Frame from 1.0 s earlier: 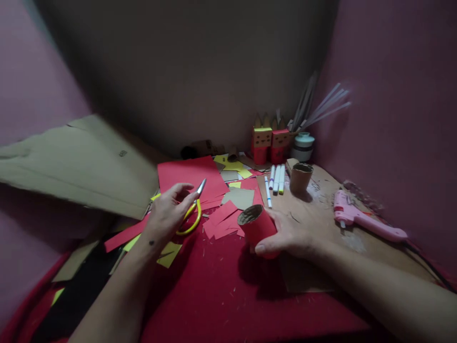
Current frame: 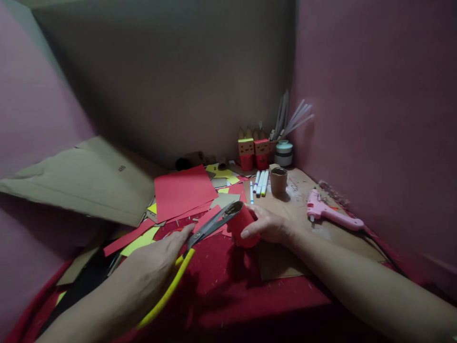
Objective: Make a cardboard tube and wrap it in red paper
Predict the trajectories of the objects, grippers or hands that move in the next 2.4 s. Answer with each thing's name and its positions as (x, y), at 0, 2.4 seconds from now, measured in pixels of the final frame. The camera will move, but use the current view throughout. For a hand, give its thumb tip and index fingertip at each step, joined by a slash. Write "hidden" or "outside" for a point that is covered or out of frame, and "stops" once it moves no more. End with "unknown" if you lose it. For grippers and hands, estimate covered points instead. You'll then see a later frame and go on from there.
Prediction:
red paper-wrapped cardboard tube: (241, 225) (243, 215)
right hand: (243, 240)/(230, 219) (249, 215)/(232, 203)

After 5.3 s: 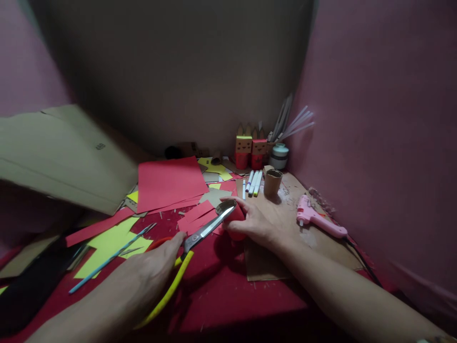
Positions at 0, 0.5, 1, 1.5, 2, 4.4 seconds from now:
red paper-wrapped cardboard tube: (234, 220) (233, 220) (233, 214) (231, 212) (237, 213) (237, 206)
scissors with red and yellow handles: hidden hidden hidden (187, 247) (164, 217) (194, 225)
right hand: (226, 230)/(220, 205) (223, 233)/(218, 204) (223, 224)/(223, 198) (222, 224)/(221, 197) (231, 218)/(227, 200) (235, 216)/(229, 201)

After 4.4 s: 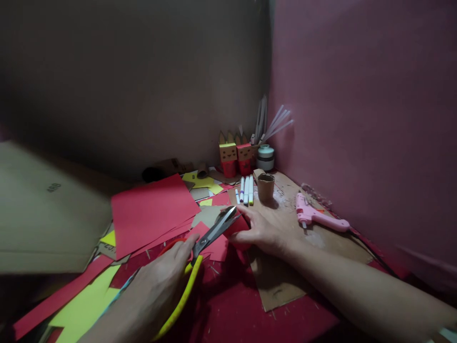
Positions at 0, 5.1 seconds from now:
red paper-wrapped cardboard tube: (237, 228) (264, 211)
scissors with red and yellow handles: (191, 259) (165, 275)
left hand: (186, 263)/(200, 235) (181, 277)/(172, 269)

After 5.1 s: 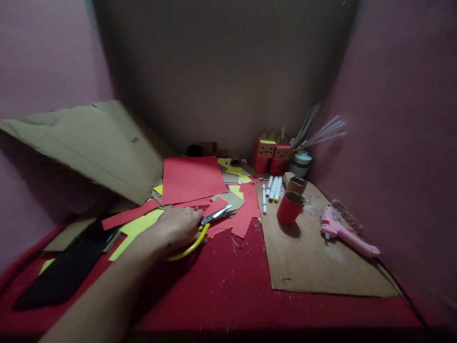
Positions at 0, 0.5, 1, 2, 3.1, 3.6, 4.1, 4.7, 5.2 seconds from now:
plain brown cardboard tube: (297, 187) (298, 186) (327, 156) (240, 209) (241, 206) (241, 205) (241, 206) (237, 231) (236, 226)
large red paper sheet: (193, 179) (193, 179) (192, 177) (194, 174) (220, 187) (212, 195) (213, 195) (205, 230) (202, 218)
left hand: (207, 234)/(200, 227) (191, 219)/(195, 212) (180, 198)/(171, 185) (180, 189)/(178, 184) (199, 199)/(192, 198) (232, 230)/(236, 226) unknown

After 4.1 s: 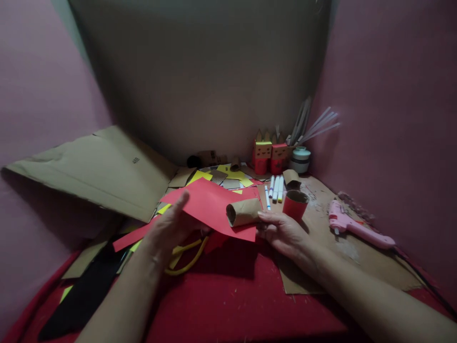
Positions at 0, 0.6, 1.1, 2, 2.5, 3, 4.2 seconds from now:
plain brown cardboard tube: (243, 212) (242, 238) (241, 234) (239, 234) (242, 214) (237, 227) (235, 216)
large red paper sheet: (213, 206) (209, 242) (205, 230) (203, 226) (209, 193) (228, 199) (212, 220)
right hand: (257, 215)/(255, 213) (252, 232)/(258, 234) (251, 229)/(253, 231) (250, 229)/(251, 232) (255, 220)/(253, 216) (256, 222)/(250, 223) (249, 224)/(244, 222)

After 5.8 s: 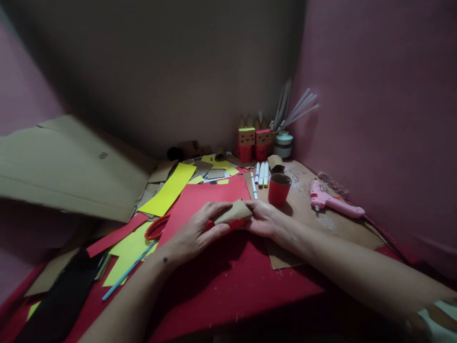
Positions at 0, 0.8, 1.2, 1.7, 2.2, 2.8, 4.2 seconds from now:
plain brown cardboard tube: (233, 215) (227, 228) (227, 227) (228, 227) (229, 227) (234, 209) (228, 210)
large red paper sheet: (204, 208) (210, 208) (210, 206) (210, 206) (210, 204) (216, 188) (210, 177)
left hand: (227, 223)/(234, 205) (222, 237)/(232, 215) (225, 236)/(233, 215) (227, 235)/(234, 215) (227, 234)/(234, 214) (198, 217)/(208, 219) (222, 214)/(217, 216)

